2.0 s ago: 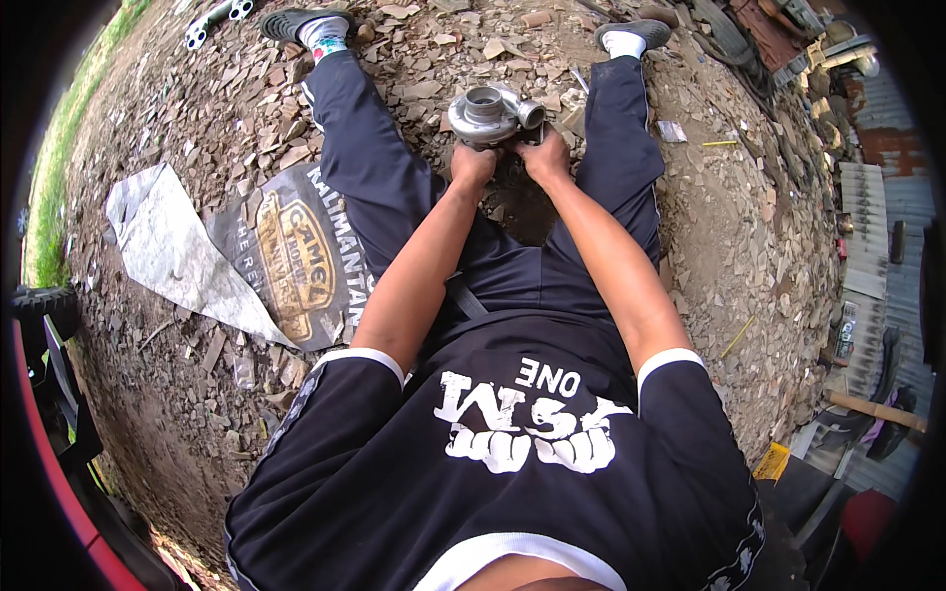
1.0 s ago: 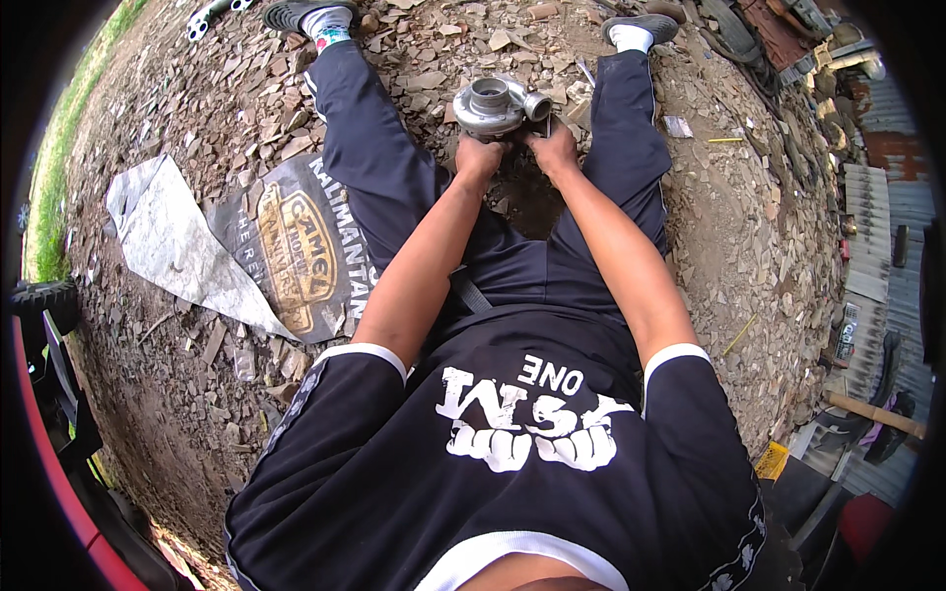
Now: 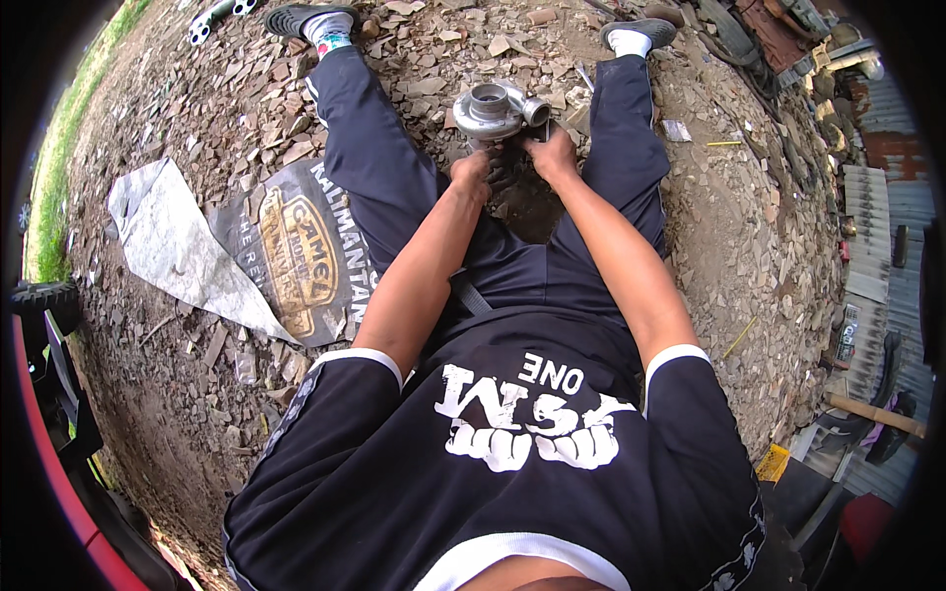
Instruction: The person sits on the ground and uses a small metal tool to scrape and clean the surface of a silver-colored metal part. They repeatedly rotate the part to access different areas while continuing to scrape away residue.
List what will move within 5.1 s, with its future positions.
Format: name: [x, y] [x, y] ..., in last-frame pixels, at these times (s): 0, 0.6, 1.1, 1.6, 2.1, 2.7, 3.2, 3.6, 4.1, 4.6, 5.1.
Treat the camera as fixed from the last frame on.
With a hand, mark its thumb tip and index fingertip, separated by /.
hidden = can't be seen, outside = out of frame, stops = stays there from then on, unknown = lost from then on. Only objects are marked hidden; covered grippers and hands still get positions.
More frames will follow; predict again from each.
small metal wrench: [545, 131] [546, 132] [547, 132] [548, 132] [548, 129] [561, 167] [539, 145] [533, 147] [551, 146] [554, 162] [540, 155]
left hand: [496, 147]/[499, 149] [493, 151]/[494, 151] [494, 150]/[495, 149] [493, 144]/[498, 146] [481, 150]/[471, 154] [463, 120]/[436, 105] [499, 116]/[467, 98] [498, 115]/[467, 99] [499, 115]/[468, 97] [508, 126]/[454, 96] [514, 141]/[459, 124]
right hand: [521, 141]/[537, 126] [520, 140]/[537, 124] [519, 139]/[537, 121] [521, 140]/[540, 122] [521, 138]/[539, 123] [556, 150]/[544, 153] [532, 151]/[528, 151] [524, 152]/[520, 157] [526, 149]/[523, 163] [551, 153]/[539, 163] [549, 162]/[544, 160]

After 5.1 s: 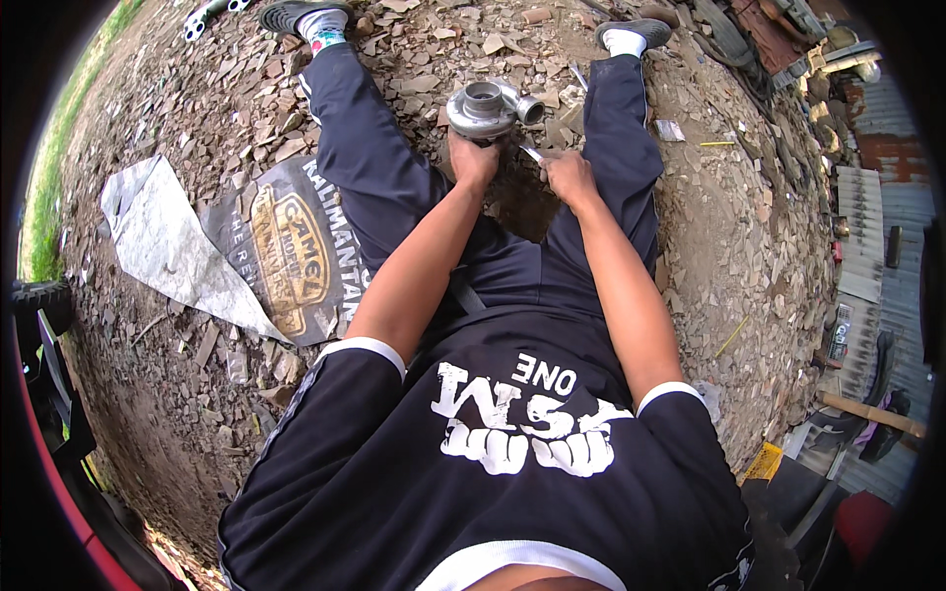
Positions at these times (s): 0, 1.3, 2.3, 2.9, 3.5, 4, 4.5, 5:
small metal wrench: [534, 154] [528, 153] [539, 156] [532, 156] [525, 155] [528, 149] [545, 130] [533, 152]
right hand: [543, 161]/[537, 159] [529, 160]/[521, 143] [546, 164]/[543, 160] [541, 165]/[532, 163] [525, 163]/[524, 155] [529, 154]/[524, 153] [544, 134]/[556, 133] [528, 158]/[536, 169]

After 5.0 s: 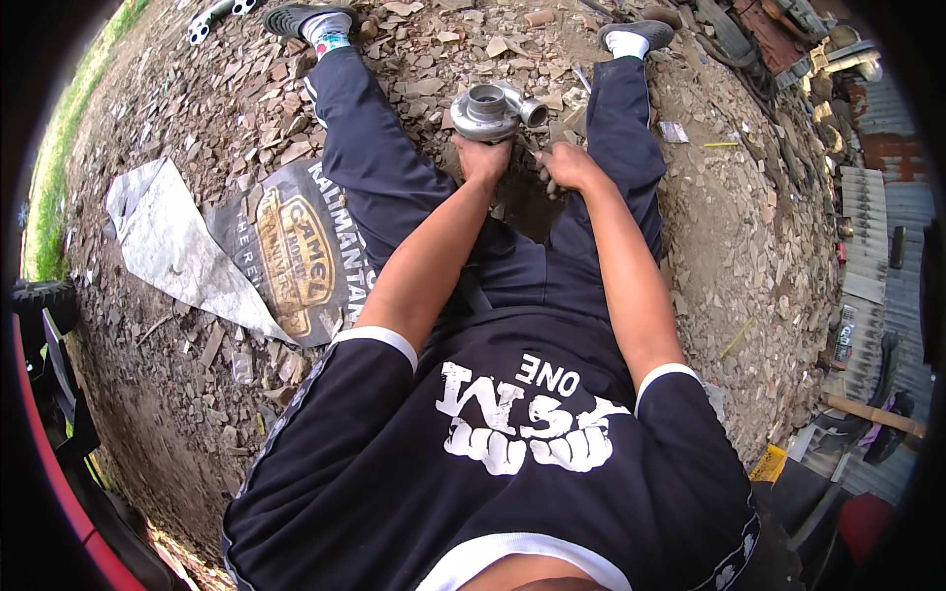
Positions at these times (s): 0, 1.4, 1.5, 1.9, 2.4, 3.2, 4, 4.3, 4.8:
small metal wrench: [537, 154] [541, 136] [545, 129] [548, 123] [539, 126] stops
left hand: [515, 133]/[456, 137] [503, 141]/[471, 132] [498, 144]/[476, 135] [500, 148]/[485, 141] [504, 149]/[484, 139] [507, 152]/[473, 151] stops
right hand: [532, 159]/[540, 171] [525, 144]/[542, 147] [523, 139]/[541, 140] [518, 142]/[531, 143] stops

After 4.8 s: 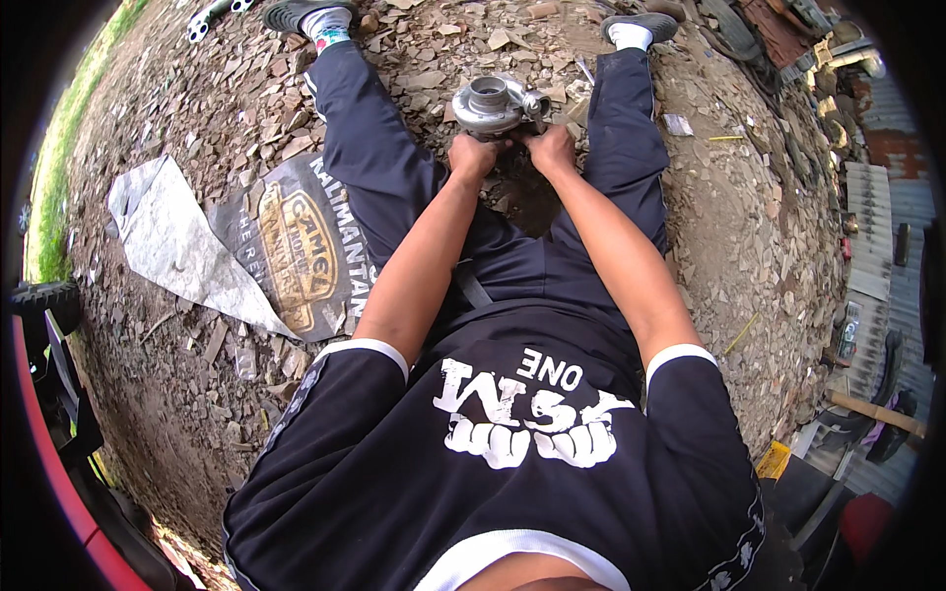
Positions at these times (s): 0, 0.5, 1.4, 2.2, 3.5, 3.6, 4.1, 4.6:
left hand: [510, 145]/[478, 145] [510, 144]/[473, 143] [495, 142]/[499, 144] [488, 147]/[492, 148] [494, 146]/[497, 147] [494, 147]/[497, 148] [494, 144]/[481, 150] [494, 146]/[471, 146]

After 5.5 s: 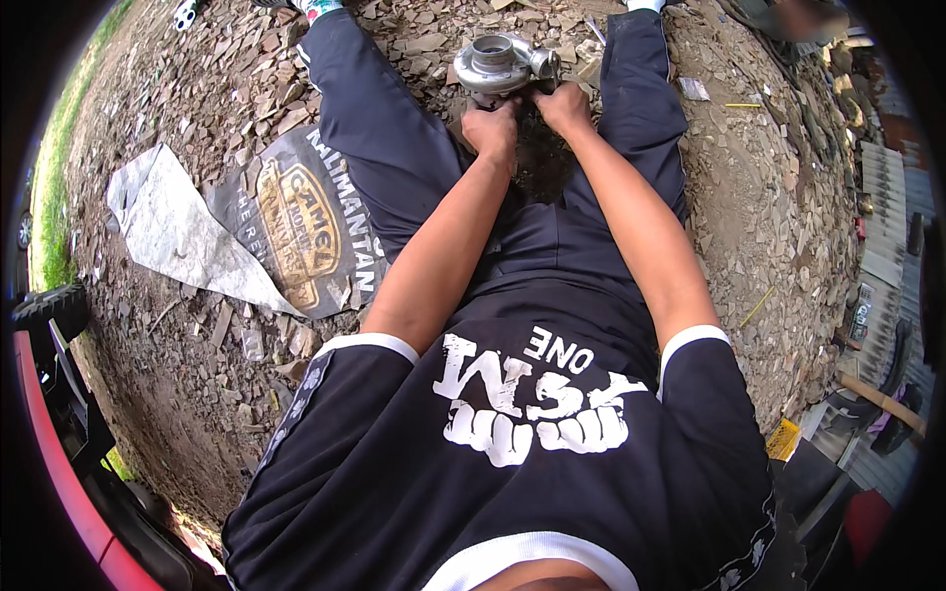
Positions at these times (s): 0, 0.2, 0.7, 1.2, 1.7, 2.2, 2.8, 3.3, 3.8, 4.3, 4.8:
left hand: [516, 103]/[485, 105] [526, 108]/[484, 102] [522, 106]/[485, 100] [520, 106]/[482, 101] [523, 107]/[486, 102] [522, 107]/[471, 100] [517, 109]/[467, 97] [521, 106]/[467, 97] [520, 104]/[460, 92] [524, 105]/[462, 93] [506, 105]/[475, 95]
right hand: [529, 94]/[554, 99] [529, 94]/[554, 100] [525, 94]/[550, 97] [525, 96]/[551, 97] [526, 97]/[551, 101] [527, 96]/[549, 93] [528, 96]/[552, 98] [525, 94]/[552, 96] [525, 95]/[549, 95] [522, 93]/[545, 90] [563, 91]/[568, 82]

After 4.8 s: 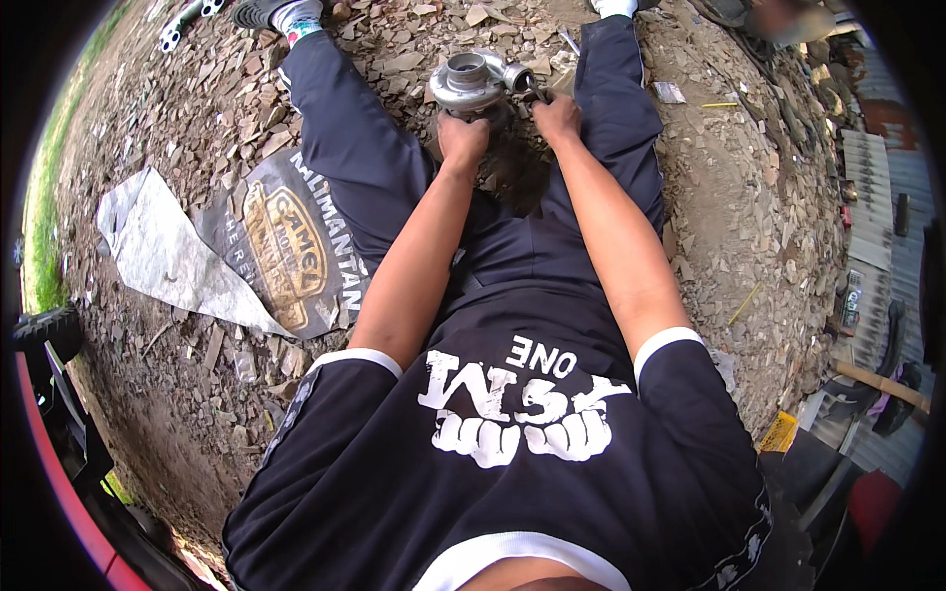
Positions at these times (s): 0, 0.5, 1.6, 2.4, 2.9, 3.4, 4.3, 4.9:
silver turbocharger: [473, 84] [472, 90] [490, 76] [490, 85] [495, 85] [483, 90] stops
small metal wrench: [537, 92] [574, 77] hidden hidden hidden [532, 111] [525, 138] [524, 127]
left hand: [482, 120]/[451, 112] [437, 83]/[422, 72] [503, 109]/[484, 48] [508, 119]/[488, 59] [512, 118]/[477, 57] [494, 118]/[460, 90] [488, 127]/[453, 107] [477, 125]/[451, 112]
right hand: [538, 103]/[542, 94] [570, 80]/[575, 71] [478, 47]/[464, 39] [488, 55]/[489, 40] [544, 74]/[537, 64] [526, 105]/[528, 115] [526, 117]/[520, 114] [513, 130]/[507, 142]

